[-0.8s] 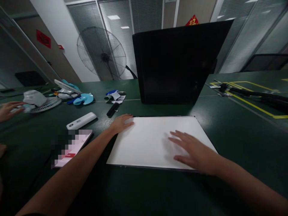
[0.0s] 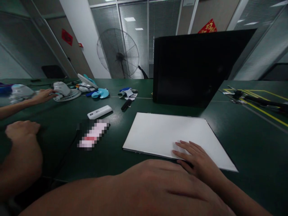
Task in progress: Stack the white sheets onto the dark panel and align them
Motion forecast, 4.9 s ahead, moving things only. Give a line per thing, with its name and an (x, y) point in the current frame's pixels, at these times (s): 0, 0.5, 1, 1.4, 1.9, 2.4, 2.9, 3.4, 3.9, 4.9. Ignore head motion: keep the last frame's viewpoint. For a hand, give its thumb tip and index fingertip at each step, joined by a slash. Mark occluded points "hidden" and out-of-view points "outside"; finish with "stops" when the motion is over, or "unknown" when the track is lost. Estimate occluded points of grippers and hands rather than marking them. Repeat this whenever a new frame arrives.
dark flat panel: hidden hidden hidden hidden hidden hidden hidden (168, 139) (181, 149) (231, 154)
translucent white sheet: (175, 137) (175, 137) (175, 137) (175, 137) (174, 134) (176, 133) (173, 129) (176, 125) (186, 145) (287, 146)
right hand: (181, 162)/(173, 152) (181, 162)/(175, 155) (182, 163)/(177, 152) (184, 164)/(178, 155) (184, 162)/(178, 152) (182, 161)/(172, 154) (180, 150)/(173, 144) (186, 140)/(175, 134) (184, 180)/(175, 166) (245, 142)/(234, 134)

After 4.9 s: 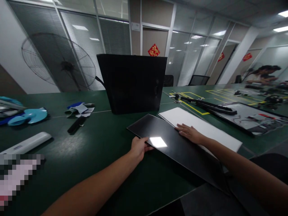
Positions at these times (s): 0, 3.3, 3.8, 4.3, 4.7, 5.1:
dark flat panel: (173, 146) hidden (125, 140) stops
translucent white sheet: (198, 128) (185, 120) (197, 122) (170, 127) (147, 131) (134, 136)
right hand: (180, 132)/(175, 128) (148, 117)/(150, 115) (203, 133)/(204, 134) unknown

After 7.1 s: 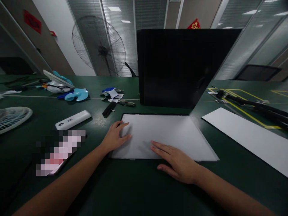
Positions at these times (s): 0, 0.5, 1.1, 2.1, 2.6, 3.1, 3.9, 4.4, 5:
opaque white sheet: hidden hidden hidden hidden (240, 135) (189, 135) (165, 134) stops
translucent white sheet: hidden hidden hidden hidden hidden (253, 123) (253, 123) (253, 123) (183, 129)
left hand: (131, 135)/(128, 124) (125, 134)/(130, 127) (128, 134)/(130, 127) (127, 136)/(128, 127) (125, 135)/(127, 128) (122, 128)/(125, 122) (122, 136)/(127, 128) (124, 138)/(127, 126) (125, 135)/(127, 126)
right hand: (160, 167)/(151, 147) (173, 151)/(166, 137) (169, 156)/(163, 137) (209, 125)/(213, 117) (221, 133)/(219, 134) (167, 154)/(157, 149) unknown

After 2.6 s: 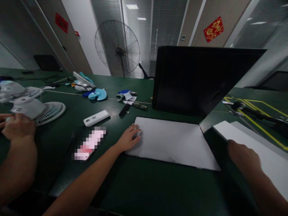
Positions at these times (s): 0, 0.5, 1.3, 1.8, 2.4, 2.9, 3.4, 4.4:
opaque white sheet: (250, 153) (197, 145) (174, 142) (174, 142) (174, 142) hidden hidden hidden
translucent white sheet: hidden (261, 148) (261, 148) (261, 148) (192, 140) (173, 141) (170, 144) (169, 143)
left hand: (140, 138)/(141, 131) (138, 132)/(140, 126) (137, 138)/(141, 131) (138, 140)/(141, 130) (139, 138)/(141, 129) (138, 140)/(138, 128) (136, 137)/(139, 131) (136, 137)/(140, 130)
right hand: (230, 149)/(228, 149) (176, 160)/(167, 155) unknown

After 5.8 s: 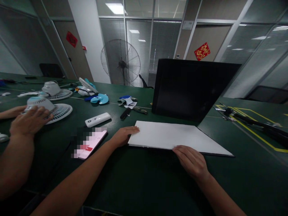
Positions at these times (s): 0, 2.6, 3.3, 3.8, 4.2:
translucent white sheet: (173, 136) (265, 160) (166, 144) stops
left hand: (132, 138)/(140, 132) (153, 165)/(157, 153) (136, 138)/(137, 129) stops
right hand: (179, 155)/(172, 150) (237, 157)/(237, 159) (156, 167)/(154, 153) (214, 141)/(220, 138) (217, 145)/(216, 144)

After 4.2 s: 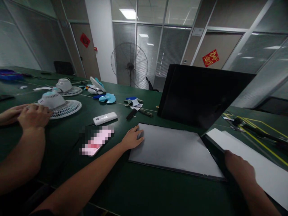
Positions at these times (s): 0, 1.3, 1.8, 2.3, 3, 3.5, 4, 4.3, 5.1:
translucent white sheet: hidden hidden hidden (220, 138) (220, 138) (208, 143) (196, 148) (175, 146) (175, 146)
translucent white sheet: hidden (208, 136) (205, 142) (203, 146) (173, 150) (174, 150) (174, 150) hidden hidden
opaque white sheet: (252, 161) (163, 139) (163, 139) (163, 139) hidden hidden hidden hidden hidden
left hand: (143, 138)/(143, 131) (144, 139)/(142, 130) (148, 143)/(140, 130) (146, 142)/(141, 132) (142, 140)/(143, 132) (142, 142)/(143, 132) (145, 139)/(144, 133) (144, 137)/(142, 130) (143, 145)/(144, 133)

